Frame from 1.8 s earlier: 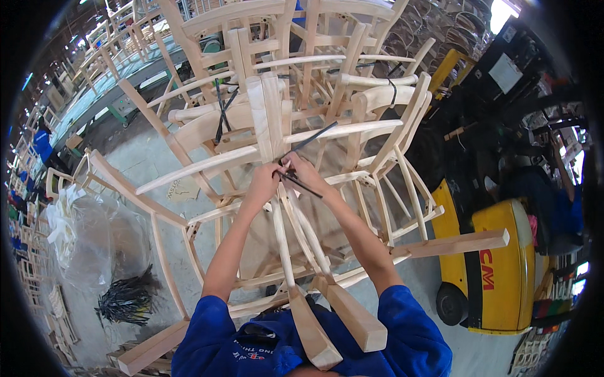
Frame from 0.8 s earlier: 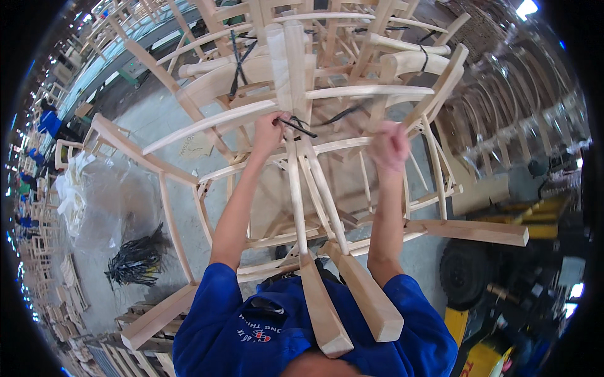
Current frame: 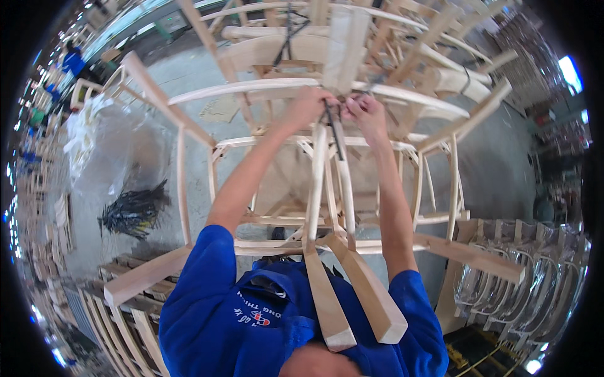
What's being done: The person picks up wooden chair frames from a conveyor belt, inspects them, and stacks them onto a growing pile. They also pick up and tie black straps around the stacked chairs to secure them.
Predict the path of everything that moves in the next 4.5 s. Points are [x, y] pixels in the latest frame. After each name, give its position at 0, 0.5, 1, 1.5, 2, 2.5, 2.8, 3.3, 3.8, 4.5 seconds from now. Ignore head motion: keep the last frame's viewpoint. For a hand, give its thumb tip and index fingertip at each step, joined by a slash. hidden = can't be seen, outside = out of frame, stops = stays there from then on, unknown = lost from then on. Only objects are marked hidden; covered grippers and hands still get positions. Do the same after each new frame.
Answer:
black tie strap: [338, 107] [331, 118] [346, 112] [351, 111] [359, 119] [360, 118] [366, 115] [356, 106] [367, 103] [359, 113]
left hand: [329, 101]/[333, 100] [297, 113]/[301, 113] [336, 114]/[336, 113] [340, 113]/[337, 113] [336, 129]/[344, 129] [342, 131]/[347, 128] [344, 134]/[351, 134] [345, 120]/[349, 119] [347, 117]/[346, 111] [341, 120]/[344, 117]
right hand: [352, 98]/[349, 101] [364, 132]/[359, 136] [362, 114]/[361, 116] [355, 110]/[352, 112] [376, 111]/[373, 110] [385, 106]/[378, 108] [380, 104]/[375, 105] [350, 122]/[351, 117] [368, 126]/[367, 123] [372, 104]/[368, 102]

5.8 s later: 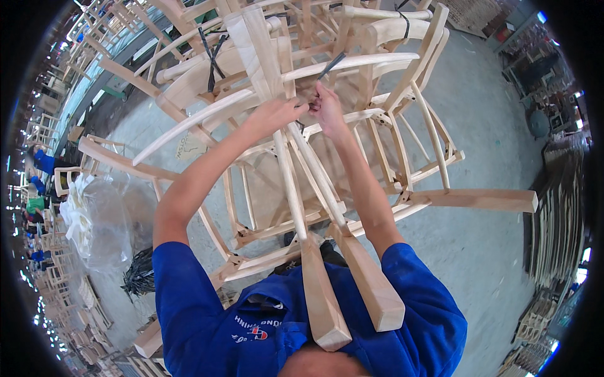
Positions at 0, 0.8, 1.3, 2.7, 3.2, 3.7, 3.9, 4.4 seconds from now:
black tie strap: [311, 102] [283, 118] [281, 122] [281, 122] [281, 122] hidden hidden hidden
left hand: [288, 113]/[298, 108] [240, 126]/[250, 123] [223, 131]/[220, 122] [264, 257]/[250, 245] [380, 226]/[368, 233] [456, 125]/[456, 131] [436, 85]/[432, 87] [410, 18]/[405, 18]
right hand: [321, 82]/[319, 93] [319, 102]/[317, 111] [325, 117]/[325, 126] [457, 199]/[453, 200] [470, 171]/[471, 172] [466, 111]/[466, 113] [451, 66]/[450, 68] [402, 45]/[400, 47]

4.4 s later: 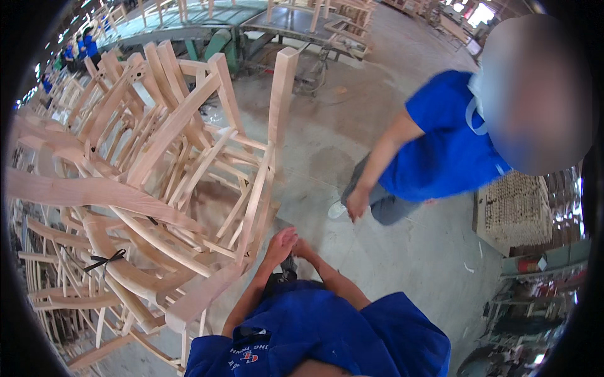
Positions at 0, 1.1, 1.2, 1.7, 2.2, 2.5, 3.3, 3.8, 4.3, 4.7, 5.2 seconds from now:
wooden chair frame: [297, 11] [297, 11] [297, 11] [297, 11] [297, 11] [297, 11] [308, 24] [304, 26] [305, 24] [320, 11] [317, 12]
left hand: [294, 238]/[294, 230] [287, 204]/[283, 209] [287, 207]/[283, 213] [267, 117]/[269, 123] [270, 32]/[269, 34] outside outside outside outside outside outside
right hand: [286, 250]/[287, 246] [337, 149]/[337, 153] [335, 148]/[335, 152] [324, 84]/[326, 86] [328, 26]/[329, 28] outside outside outside outside outside outside

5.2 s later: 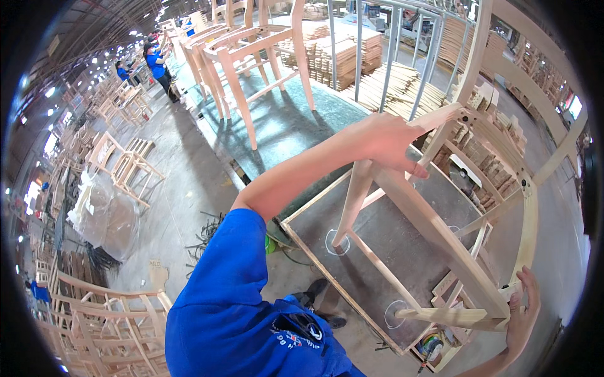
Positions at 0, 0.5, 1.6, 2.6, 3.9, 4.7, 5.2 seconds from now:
wooden chair frame: [448, 198] [461, 213] [452, 262] outside outside outside outside
left hand: [422, 180]/[410, 140] [399, 187]/[394, 149] [365, 141]/[384, 133] outside outside outside [358, 364]/[359, 363]
right hand: [517, 291]/[524, 275] [506, 312]/[505, 306] [519, 314]/[528, 287] unknown

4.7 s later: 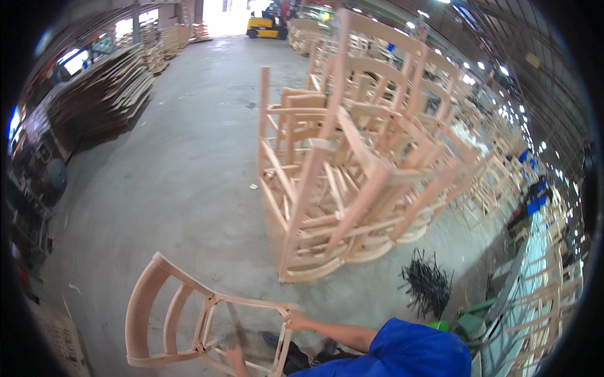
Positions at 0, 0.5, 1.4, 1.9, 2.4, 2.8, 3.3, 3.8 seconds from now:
wooden chair frame: [215, 325] [258, 335] [326, 305] [314, 278] [314, 278] [315, 301] [301, 302] [406, 319]
left hand: [239, 346]/[229, 346] [307, 338]/[303, 338] [335, 351]/[328, 352] [424, 245]/[422, 244] [403, 270]/[400, 270] [279, 317]/[261, 310] [258, 294]/[243, 283] [395, 327]/[391, 317]
right hand: [285, 326]/[284, 321] [422, 334]/[421, 334] [404, 309]/[401, 309] outside [431, 330]/[427, 331] [444, 302]/[442, 304] [407, 335]/[405, 334] [454, 277]/[455, 266]

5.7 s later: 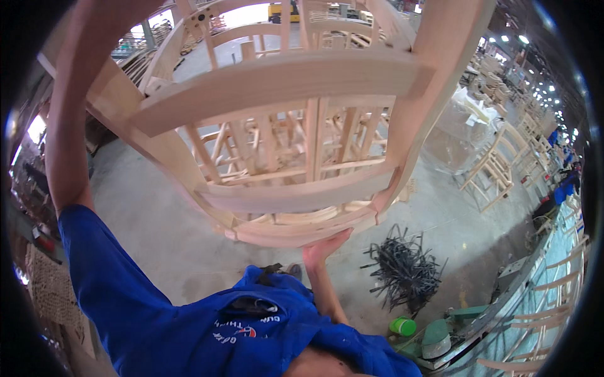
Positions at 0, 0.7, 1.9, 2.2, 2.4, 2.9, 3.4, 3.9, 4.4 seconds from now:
wooden chair frame: [288, 94] [328, 114] [302, 136] [304, 152] [302, 154] [297, 131] [294, 110] [303, 113] [297, 109]
left hand: outside [341, 24]/[344, 7] [302, 53]/[306, 36] [297, 72]/[303, 56] [296, 73]/[297, 63] [298, 60]/[293, 53] [255, 72]/[220, 60] [248, 75]/[227, 76] [245, 75]/[225, 76]
right hand: [351, 229]/[342, 207] [374, 205]/[363, 194] [351, 211]/[340, 204] [348, 216]/[336, 208] [339, 214]/[329, 206] [337, 196]/[324, 193] [360, 206]/[351, 215] [342, 207]/[340, 215] [357, 77]/[367, 74]

